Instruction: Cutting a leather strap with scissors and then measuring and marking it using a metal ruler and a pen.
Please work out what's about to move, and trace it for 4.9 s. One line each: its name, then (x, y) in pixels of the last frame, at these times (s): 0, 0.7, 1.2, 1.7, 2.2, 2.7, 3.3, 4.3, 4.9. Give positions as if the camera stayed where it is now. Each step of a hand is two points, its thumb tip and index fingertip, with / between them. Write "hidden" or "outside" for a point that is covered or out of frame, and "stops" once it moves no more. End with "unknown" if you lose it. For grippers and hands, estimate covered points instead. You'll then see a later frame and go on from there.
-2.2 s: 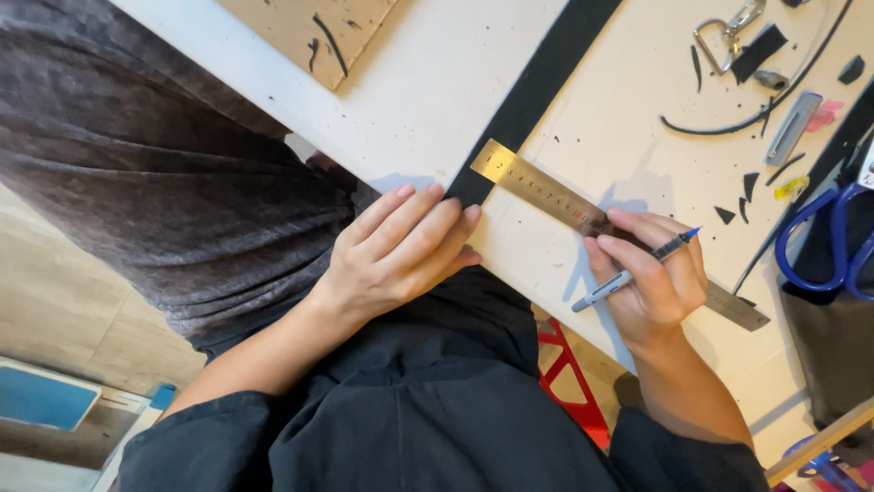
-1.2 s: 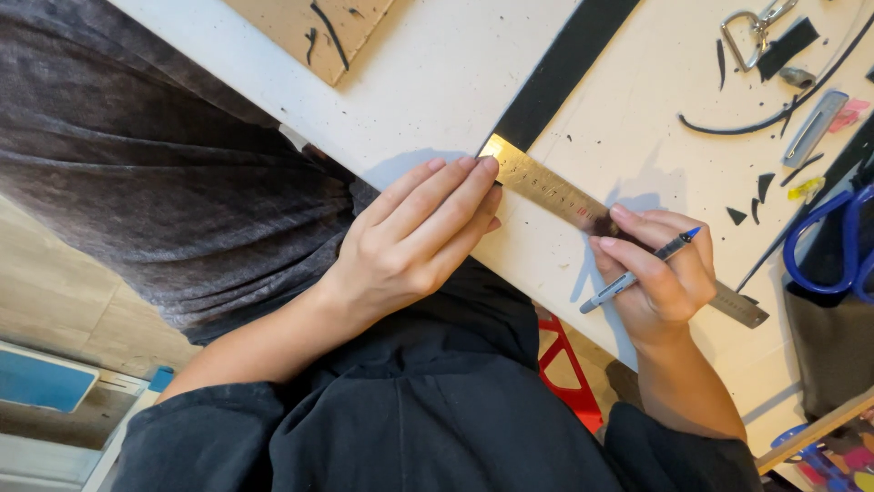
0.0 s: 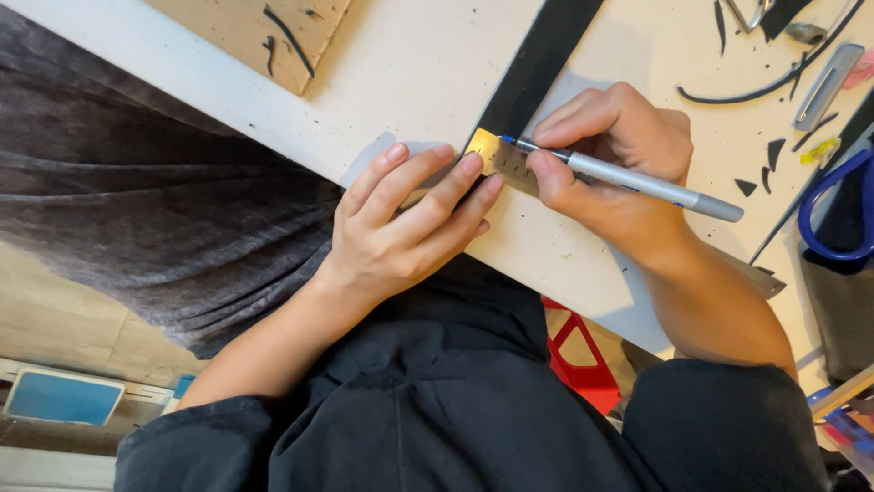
black leather strap: (557, 30) (557, 30) (557, 30) (557, 30) (559, 77) outside (572, 145) (559, 174) (567, 174)
metal ruler: (624, 220) (624, 220) (649, 233) (723, 209) (786, 217) outside (731, 187) (693, 232) (707, 243)
silver pen with blue tip: (621, 176) (722, 195) (703, 254) (759, 297) (794, 298) outside (747, 265) (718, 272) (763, 295)
left hand: (484, 223)/(499, 181) (498, 251)/(490, 185) (486, 261)/(480, 208) (474, 271)/(469, 241) (338, 311)/(354, 302) outside (450, 134)/(461, 158) (550, 252)/(489, 104) (471, 233)/(447, 123)
right hand: (528, 149)/(551, 136) (660, 177)/(647, 112) (645, 247)/(677, 225) (696, 275)/(751, 241) (730, 255)/(798, 243) outside (682, 249)/(710, 244) (670, 244)/(696, 253) (684, 271)/(737, 248)

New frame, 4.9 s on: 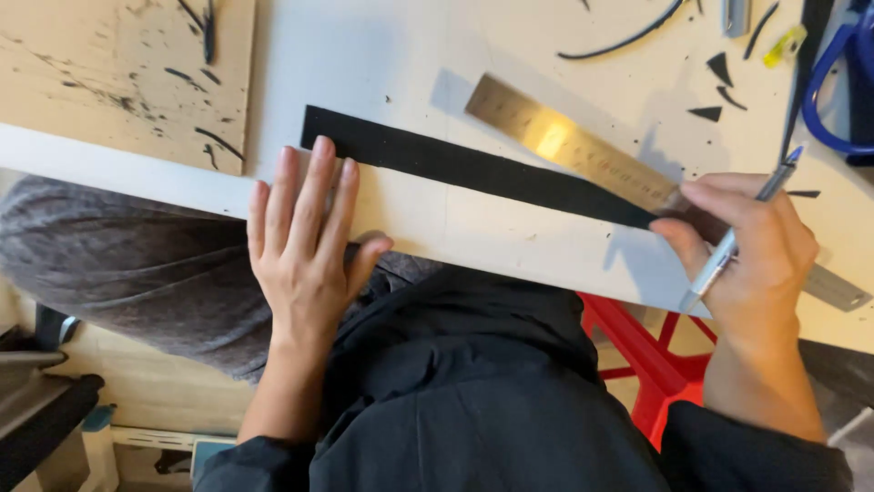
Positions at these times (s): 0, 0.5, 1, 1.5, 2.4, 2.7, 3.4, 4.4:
metal ruler: (658, 195) (603, 241) (582, 227) (576, 213) (572, 217) (571, 221) (576, 224) (577, 225)
silver pen with blue tip: (740, 232) (646, 264) (627, 263) (634, 254) (678, 278) (671, 282) (669, 279) (664, 279)
left hand: (393, 251)/(355, 169) (395, 247)/(382, 195) (395, 233)/(388, 186) (394, 229)/(385, 183) (405, 226)/(385, 178) (390, 232)/(386, 181) (387, 239)/(385, 179) (394, 252)/(392, 188)
right hand: (651, 230)/(695, 191) (572, 249)/(598, 226) (570, 231)/(579, 222) (571, 229)/(587, 214) (627, 246)/(639, 242) (621, 256)/(638, 251) (617, 252)/(644, 251) (615, 252)/(643, 249)

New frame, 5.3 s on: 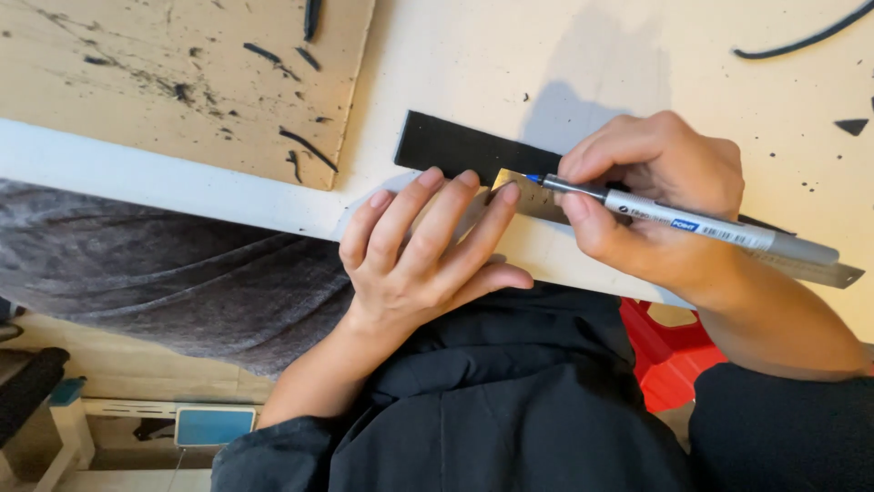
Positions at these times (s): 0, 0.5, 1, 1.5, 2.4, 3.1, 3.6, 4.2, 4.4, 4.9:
silver pen with blue tip: (680, 219) (676, 203) (670, 211) (674, 208) (685, 201) (695, 221) (694, 222) (725, 228) (718, 228) (731, 218)
left hand: (532, 285)/(513, 191) (527, 282)/(489, 194) (528, 280)/(497, 183) (530, 280)/(495, 185) (529, 284)/(494, 185) (531, 285)/(495, 181) (531, 282)/(494, 181) (569, 290)/(547, 206) (555, 261)/(554, 206) (516, 199)/(558, 207)
right hand: (561, 192)/(582, 163) (556, 188)/(581, 162) (551, 189)/(578, 165) (552, 185)/(580, 163) (568, 184)/(596, 160) (573, 195)/(603, 176) (575, 194)/(603, 174) (607, 203)/(633, 186) (602, 202)/(630, 184) (615, 198)/(640, 179)

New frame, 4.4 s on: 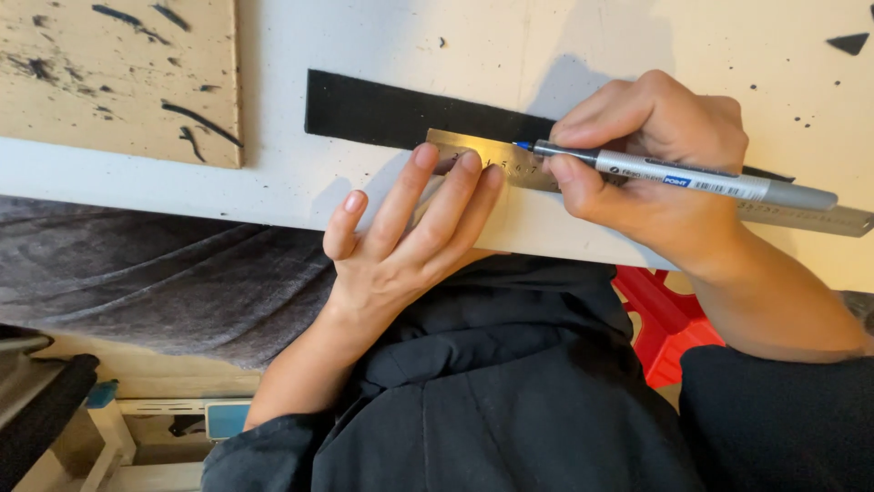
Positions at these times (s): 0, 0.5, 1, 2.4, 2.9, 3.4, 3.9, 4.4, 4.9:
silver pen with blue tip: (675, 175) (687, 162) (713, 178) (723, 180) (720, 169) (725, 144) (662, 141) (690, 111) (685, 120)
left hand: (507, 229)/(497, 168) (463, 165)/(502, 168) (473, 170)/(502, 167) (469, 188)/(487, 194) (440, 186)/(462, 213) (444, 198)/(465, 210) (441, 200)/(459, 214) (435, 199)/(457, 216) (422, 208)/(434, 220)
right hand: (548, 159)/(576, 134) (560, 152)/(586, 128) (585, 163)/(610, 144) (593, 164)/(619, 141) (600, 161)/(619, 133) (606, 146)/(621, 125) (551, 144)/(553, 111) (596, 118)/(600, 89) (589, 124)/(595, 96)

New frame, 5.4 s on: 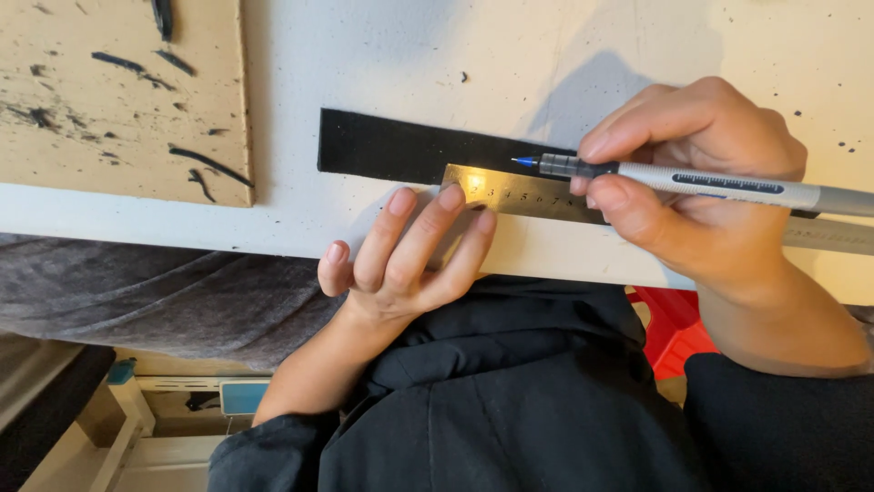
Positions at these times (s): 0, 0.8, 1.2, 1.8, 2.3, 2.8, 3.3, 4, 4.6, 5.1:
silver pen with blue tip: (707, 184) (694, 202) (751, 189) (701, 233) (701, 224) (785, 234) (731, 228) (760, 222) (765, 230) (767, 228)
left hand: (445, 202)/(480, 220) (450, 200)/(487, 214) (473, 201)/(489, 207) (545, 292)/(496, 185) (558, 296)/(501, 187) (581, 301)/(533, 184) (581, 305)/(528, 185) (586, 302)/(529, 185) stops
right hand: (595, 183)/(607, 142) (572, 187)/(591, 155) (664, 182)/(655, 137) (586, 201)/(613, 174) (584, 195)/(613, 171) (658, 199)/(684, 174) (614, 198)/(642, 181) (636, 201)/(659, 178) (642, 202)/(669, 184) (641, 202)/(672, 182)

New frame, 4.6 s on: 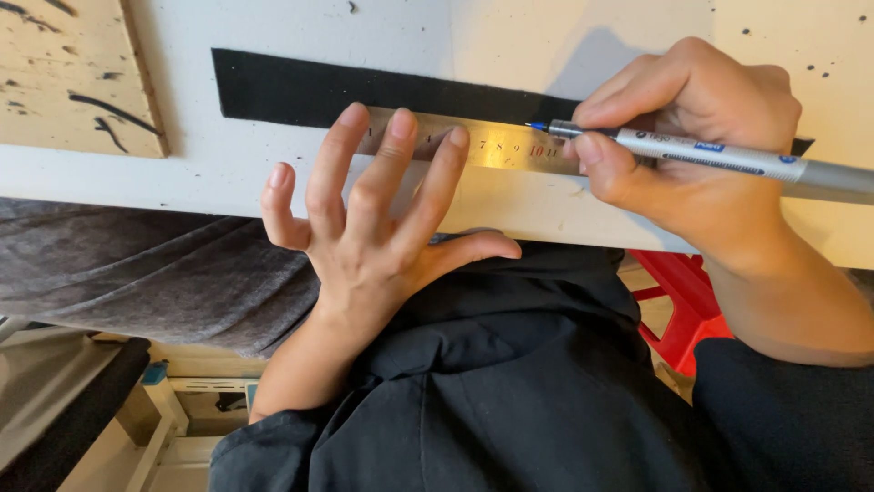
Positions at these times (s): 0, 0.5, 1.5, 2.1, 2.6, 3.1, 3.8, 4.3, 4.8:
silver pen with blue tip: (702, 154) (704, 151) (738, 163) (768, 154) (769, 170) (769, 163) (807, 173) (804, 167) (831, 169)
right hand: (574, 139)/(600, 116) (571, 139)/(601, 114) (607, 146)/(635, 122) (629, 143)/(658, 119) (642, 149)/(670, 126) (640, 145)/(670, 124) (674, 150)/(701, 131) (669, 150)/(700, 127) (695, 151)/(724, 130)

